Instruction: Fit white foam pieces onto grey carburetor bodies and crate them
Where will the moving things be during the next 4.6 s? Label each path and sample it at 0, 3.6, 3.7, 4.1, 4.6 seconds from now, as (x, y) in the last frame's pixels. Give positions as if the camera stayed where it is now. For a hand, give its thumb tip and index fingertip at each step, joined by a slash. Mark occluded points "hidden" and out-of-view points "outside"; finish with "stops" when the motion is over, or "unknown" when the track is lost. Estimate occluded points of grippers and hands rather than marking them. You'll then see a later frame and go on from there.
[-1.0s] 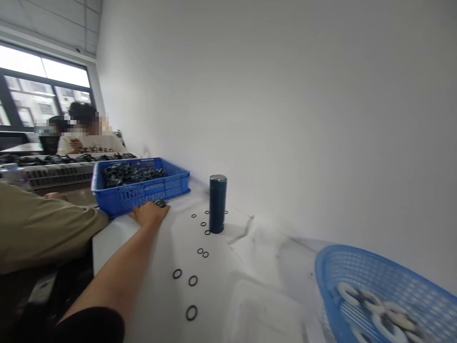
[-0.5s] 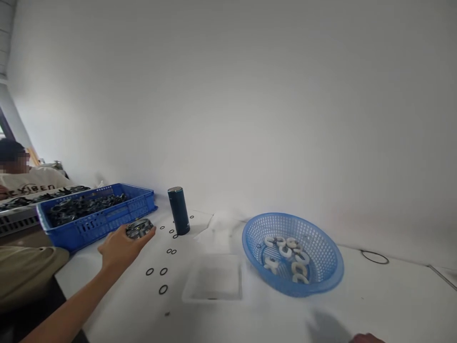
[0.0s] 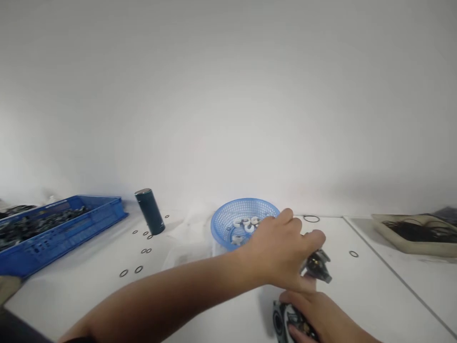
grey carburetor body: (316, 266) (314, 246) stops
grey carburetor body: (291, 322) (281, 299) stops
translucent white plastic tray: (187, 257) (206, 275) stops
left hand: (311, 277)/(308, 244) (185, 258)/(183, 259) (186, 259)/(183, 260) stops

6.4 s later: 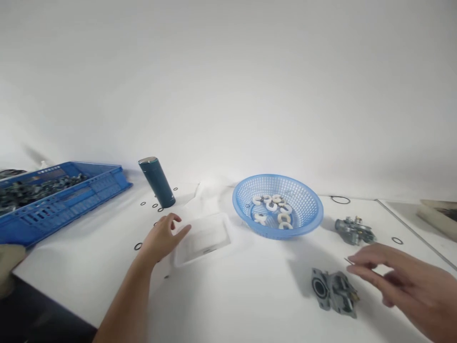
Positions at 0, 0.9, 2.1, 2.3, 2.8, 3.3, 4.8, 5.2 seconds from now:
grey carburetor body: (335, 292) (334, 293) (328, 299) (325, 303) (330, 312) (330, 298) (310, 288) (315, 293)
thin metal pin: (348, 261) (339, 266) (332, 278) (333, 281) (334, 283) (335, 285) (329, 286) (328, 288)
left hand: (189, 224)/(179, 225) (319, 312)/(322, 272) (325, 338)/(328, 290) outside/(317, 289) (312, 319)/(318, 309) (331, 328)/(318, 285) (291, 272)/(305, 269) (297, 279)/(298, 283)
right hand: (353, 274)/(353, 265) (340, 261)/(344, 277) (338, 276)/(340, 290) (337, 279)/(342, 293) (339, 299)/(351, 316) (339, 281)/(347, 297) (329, 284)/(332, 296) (329, 285)/(334, 300)

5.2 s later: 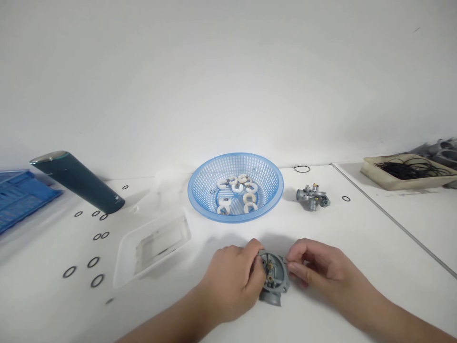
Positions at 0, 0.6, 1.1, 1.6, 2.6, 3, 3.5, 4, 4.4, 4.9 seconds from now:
grey carburetor body: (272, 275) (278, 281) (283, 283) (281, 289) (283, 295) (283, 291) stops
thin metal pin: (286, 262) (289, 256) (291, 262) (291, 266) (289, 275) stops
left hand: (258, 262)/(260, 264) (260, 277)/(264, 245) (291, 319)/(284, 266) (276, 331)/(288, 270) outside/(286, 274) outside/(287, 272) outside/(288, 270) (293, 341)/(289, 271) (294, 342)/(291, 272) (292, 337)/(288, 271)
right hand: (286, 261)/(292, 272) (287, 254)/(295, 261) (291, 259)/(299, 269) (292, 291)/(304, 300) (291, 271)/(302, 281) (292, 272)/(309, 285) (302, 271)/(308, 285) (304, 275)/(313, 288) (297, 272)/(312, 284) (293, 271)/(308, 281)

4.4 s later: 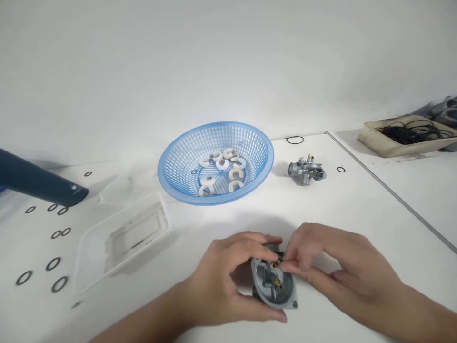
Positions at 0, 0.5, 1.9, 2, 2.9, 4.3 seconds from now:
grey carburetor body: (275, 280) (273, 278) (272, 277) (273, 277) (270, 274) (270, 270)
white horseshoe foam piece: (206, 186) (206, 186) (206, 186) (206, 186) (206, 186) (210, 171)
left hand: (282, 330)/(281, 261) (280, 324)/(277, 259) (280, 317)/(272, 255) (277, 315)/(270, 256) (212, 175)/(210, 168) (212, 178)/(213, 164)
right hand: (288, 259)/(305, 274) (284, 258)/(300, 269) (286, 297)/(277, 257) (286, 314)/(271, 255) (280, 301)/(265, 249) (275, 300)/(262, 247)

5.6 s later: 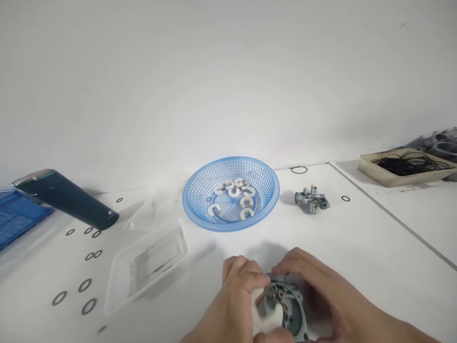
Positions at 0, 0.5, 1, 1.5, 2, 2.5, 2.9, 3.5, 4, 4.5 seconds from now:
white horseshoe foam piece: (267, 314) (267, 331) outside outside outside (282, 342) (278, 313) (284, 313) (285, 314) (285, 318)
left hand: (277, 332)/(266, 280) outside/(270, 303) outside outside outside/(313, 331) outside/(301, 327) outside/(281, 284) outside/(286, 287) outside/(284, 286) outside/(277, 293)
right hand: outside/(275, 284) outside/(306, 276) outside outside outside/(307, 341) (304, 315)/(307, 325) (298, 297)/(298, 293) (293, 294)/(295, 297) (291, 288)/(291, 284) (291, 291)/(295, 297)

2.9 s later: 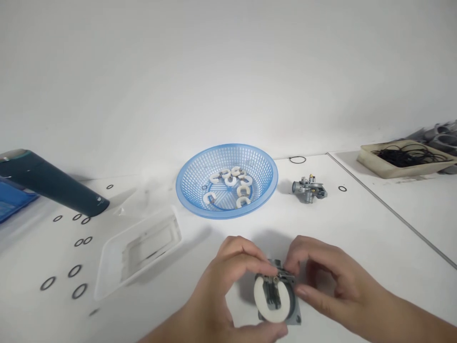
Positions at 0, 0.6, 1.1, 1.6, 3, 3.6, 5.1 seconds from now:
grey carburetor body: (280, 291) (279, 293) (277, 290) (275, 288) (277, 302) stops
thin metal pin: hidden (286, 275) (283, 271) (282, 276) (285, 283) (285, 285) (286, 293)
white horseshoe foam piece: (272, 298) (277, 297) (278, 298) (278, 301) (280, 311) (280, 314) (283, 325)
left hand: (274, 334)/(277, 272) (287, 334)/(281, 274) (281, 325)/(279, 273) (287, 335)/(272, 279) outside/(271, 292) (280, 339)/(280, 299) outside/(278, 295)
right hand: (292, 283)/(291, 279) (287, 280)/(289, 283) (285, 274)/(285, 271) (285, 277)/(289, 283) (284, 280)/(294, 298) (285, 279)/(295, 300) (285, 285)/(296, 308)

